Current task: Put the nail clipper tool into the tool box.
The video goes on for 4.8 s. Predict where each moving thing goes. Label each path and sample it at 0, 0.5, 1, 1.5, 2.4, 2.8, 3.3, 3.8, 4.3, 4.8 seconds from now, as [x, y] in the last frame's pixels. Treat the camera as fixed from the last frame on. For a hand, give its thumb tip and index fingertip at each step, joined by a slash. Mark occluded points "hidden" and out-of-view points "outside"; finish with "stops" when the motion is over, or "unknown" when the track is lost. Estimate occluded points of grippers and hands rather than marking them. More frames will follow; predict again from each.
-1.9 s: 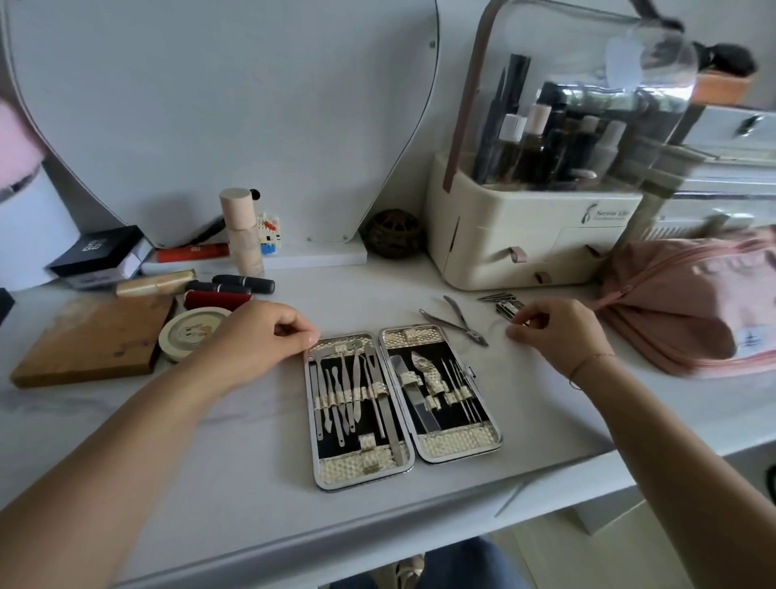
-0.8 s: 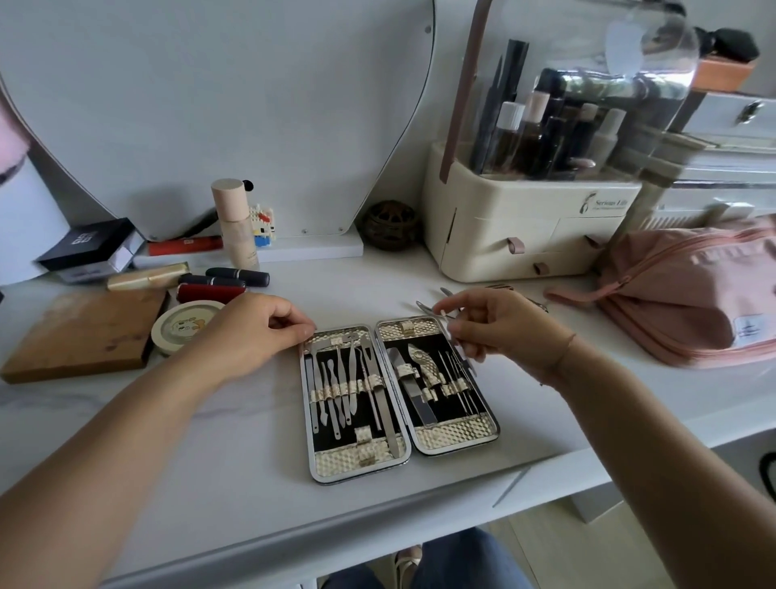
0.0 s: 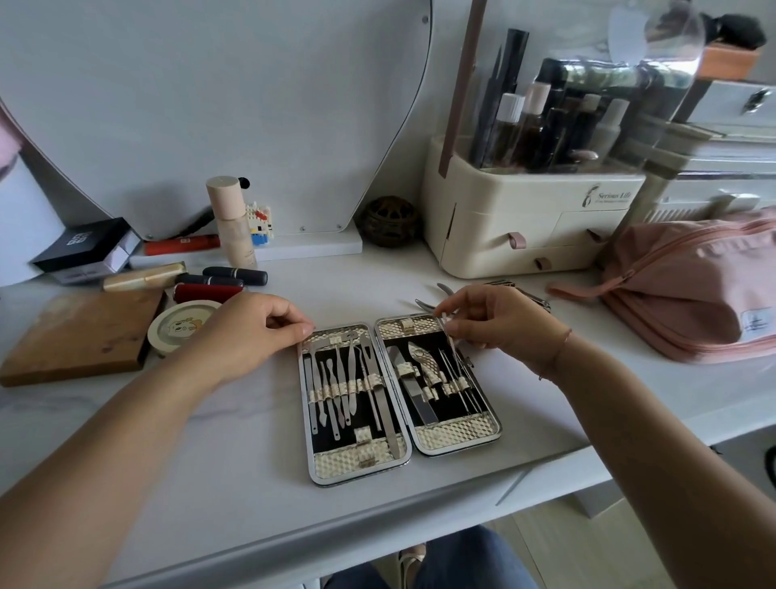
thin metal pick: [460, 368] [465, 379] [466, 392] [466, 392] hidden hidden hidden hidden hidden hidden
large silver nail clipper: [507, 296] [507, 296] [507, 296] [507, 302] [367, 371] [339, 401] [376, 455] [375, 409] [396, 417] [383, 431]
left hand: [312, 327]/[318, 328] [312, 326]/[317, 328] [310, 326]/[316, 326] [313, 327]/[316, 329] [374, 364]/[384, 327] [346, 380]/[360, 378] [370, 439]/[370, 438] [363, 400]/[368, 407] [356, 465]/[332, 382] [352, 488]/[331, 386]
right hand: [444, 328]/[436, 317] [451, 339]/[435, 333] [483, 323]/[472, 313] [511, 306]/[516, 300] [367, 364]/[373, 377] [353, 384]/[355, 396] [372, 418]/[392, 426] [407, 347]/[407, 385] [435, 371]/[444, 390] [420, 385]/[431, 400]

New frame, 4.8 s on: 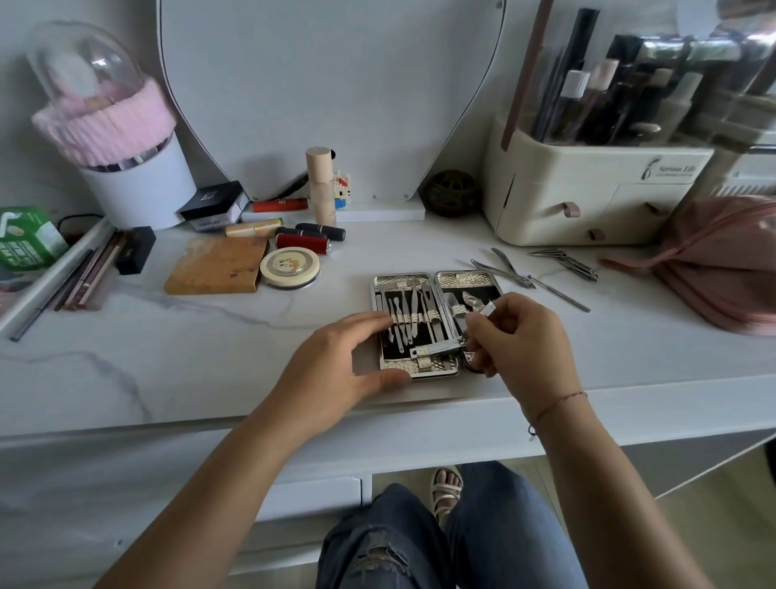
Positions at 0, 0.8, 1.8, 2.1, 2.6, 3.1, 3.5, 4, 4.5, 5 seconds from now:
large silver nail clipper: [439, 346] [432, 348] [415, 353] [410, 355] [421, 350] [426, 346] stops
silver nail clipper: [578, 267] [578, 267] [578, 267] [578, 267] [578, 267] [577, 266] [585, 263] [442, 312] [432, 318] [438, 327]
left hand: [415, 378]/[399, 311] [417, 377]/[411, 338] [415, 377]/[402, 350] [416, 378]/[401, 343] [410, 352]/[406, 349] [406, 355]/[404, 347] [407, 351]/[404, 342] [449, 334]/[452, 278] [426, 321]/[420, 311] [408, 344]/[403, 344]
right hand: [472, 315]/[480, 328] [455, 314]/[470, 324] [424, 338]/[439, 339] [422, 344]/[424, 340] [427, 345]/[432, 343] [590, 266]/[599, 260] [598, 269]/[601, 264] [448, 315]/[435, 296] [434, 345]/[431, 341] [474, 321]/[467, 337]

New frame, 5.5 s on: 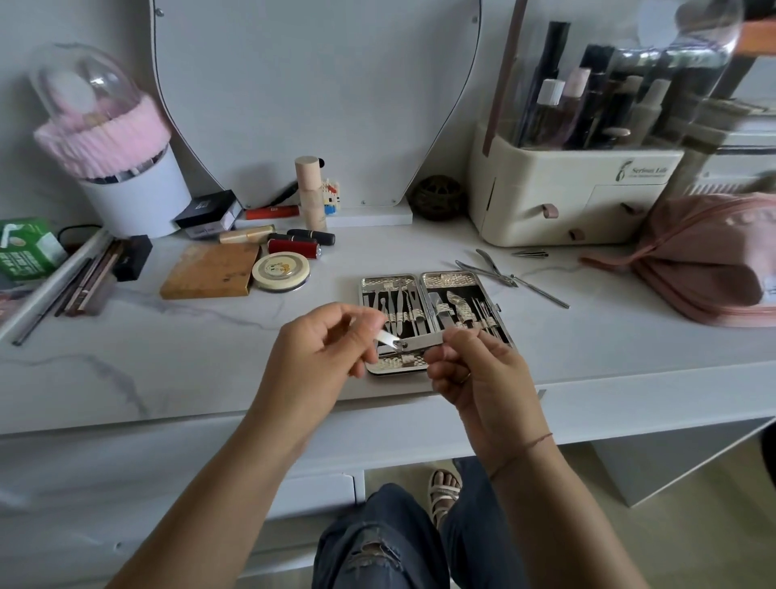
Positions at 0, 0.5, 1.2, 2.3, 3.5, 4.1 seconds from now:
silver nail clipper: [415, 342] [392, 354] [379, 356] [392, 356] [402, 366] [402, 366]
small silver nail clipper: [530, 254] [530, 254] [530, 254] [530, 254] [536, 253] [449, 247]
left hand: [382, 314]/[390, 319] [370, 350]/[368, 341] [360, 344]/[359, 334] [412, 361]/[409, 337] [404, 283]/[398, 271] [442, 238]/[455, 243]
right hand: [443, 329]/[451, 348] [421, 342]/[414, 364] [478, 323]/[464, 334] [470, 341]/[457, 338] [536, 256]/[536, 253] [451, 254]/[451, 244]

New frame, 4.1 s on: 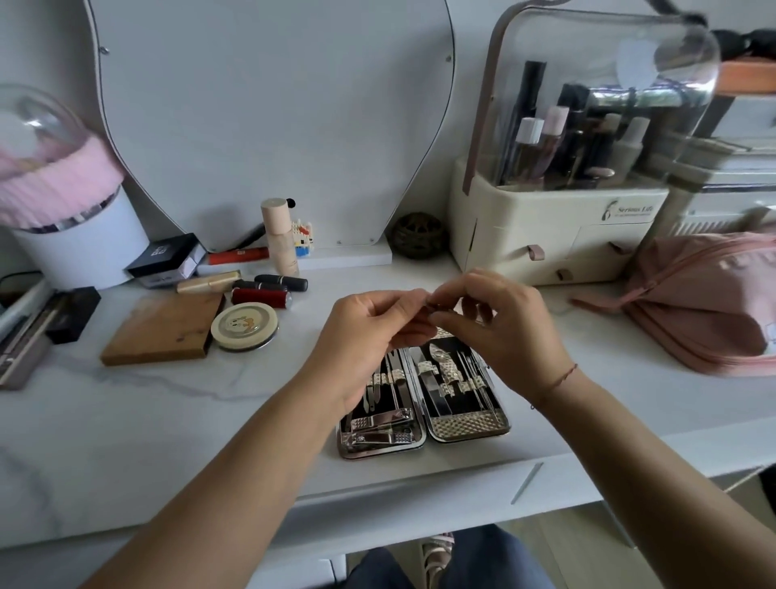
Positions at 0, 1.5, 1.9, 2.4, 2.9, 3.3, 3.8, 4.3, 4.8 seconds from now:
small silver nail clipper: [429, 307] [436, 327] [445, 320] [459, 319] [431, 326] [423, 329] [417, 329] [430, 330] [430, 330]
left hand: [421, 295]/[436, 300] [417, 334]/[422, 317] [425, 325]/[426, 309] [418, 343]/[404, 315] stops
right hand: [432, 312]/[431, 302] [443, 327]/[450, 327] [472, 297]/[476, 310] [487, 295]/[491, 302] [449, 302]/[455, 309] [429, 324]/[435, 319] [413, 333]/[432, 321] [473, 284]/[475, 284] [488, 314]/[497, 316]

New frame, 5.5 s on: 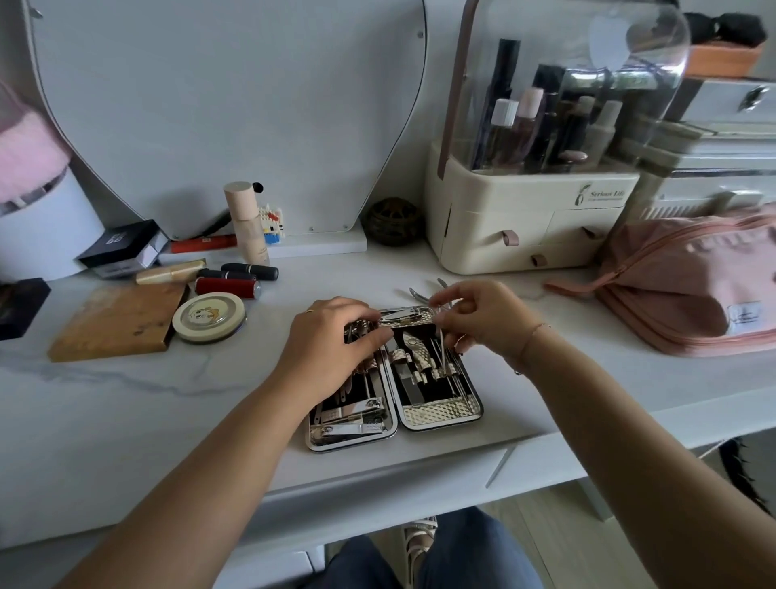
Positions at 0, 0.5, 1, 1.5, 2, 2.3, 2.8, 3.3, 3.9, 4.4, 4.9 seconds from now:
metal cuticle pusher stick: [443, 340] [437, 338] [435, 335] [438, 329] [430, 327] [411, 343] [412, 369] [422, 383] stops
metal cuticle nipper: [430, 295] [430, 295] [430, 295] [430, 295] [430, 295] [430, 295] [430, 295] [430, 295] [446, 299] [467, 284] [466, 291]
left hand: [391, 327]/[381, 310] [390, 331]/[382, 309] [389, 331]/[381, 310] [389, 332]/[381, 310] [390, 330]/[381, 310] [388, 330]/[380, 309] [381, 324]/[380, 308] [410, 348]/[386, 301] [424, 387]/[408, 316] [422, 333]/[407, 317] [427, 329]/[413, 321]
right hand: [434, 322]/[431, 308] [428, 315]/[429, 304] [425, 314]/[426, 304] [433, 301]/[433, 293] [422, 300]/[422, 291] [401, 314]/[401, 307] [401, 324]/[414, 338] [452, 293]/[456, 292] [445, 298]/[451, 298] [470, 285]/[466, 295] [446, 297]/[440, 297]

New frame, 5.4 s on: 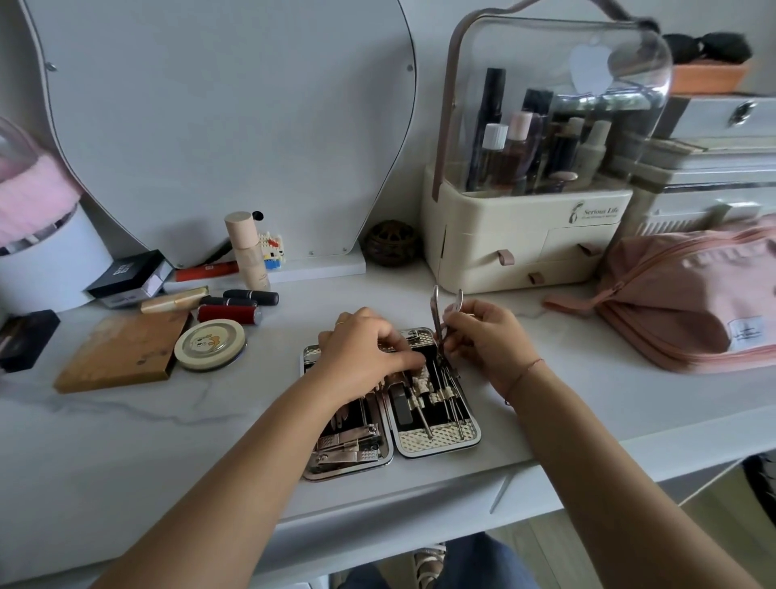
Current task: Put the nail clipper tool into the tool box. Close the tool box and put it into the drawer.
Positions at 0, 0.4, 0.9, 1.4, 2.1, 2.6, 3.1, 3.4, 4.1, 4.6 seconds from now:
manicure tool case: [386, 401] [386, 401] [386, 401] [386, 401] [386, 401] [386, 401] [386, 401] [386, 401] [386, 401] [422, 390]
metal cuticle nipper: [443, 325] [417, 341] [413, 349] [411, 350] [416, 354] [413, 365] [415, 372] [417, 371] [417, 382] hidden
left hand: [432, 354]/[412, 355] [420, 361]/[415, 347] [423, 355]/[417, 346] [419, 354]/[416, 347] [416, 352]/[418, 343] [407, 342]/[414, 324] [397, 343]/[413, 327] [398, 341]/[410, 325] [295, 365]/[304, 366] [428, 400]/[436, 374]
right hand: [444, 314]/[445, 317] [429, 307]/[432, 323] [419, 322]/[428, 334] [410, 343]/[438, 353] [424, 342]/[430, 339] [413, 358]/[421, 355] [415, 371]/[427, 360] [412, 372]/[430, 357] [465, 372]/[461, 356] [464, 372]/[457, 377]

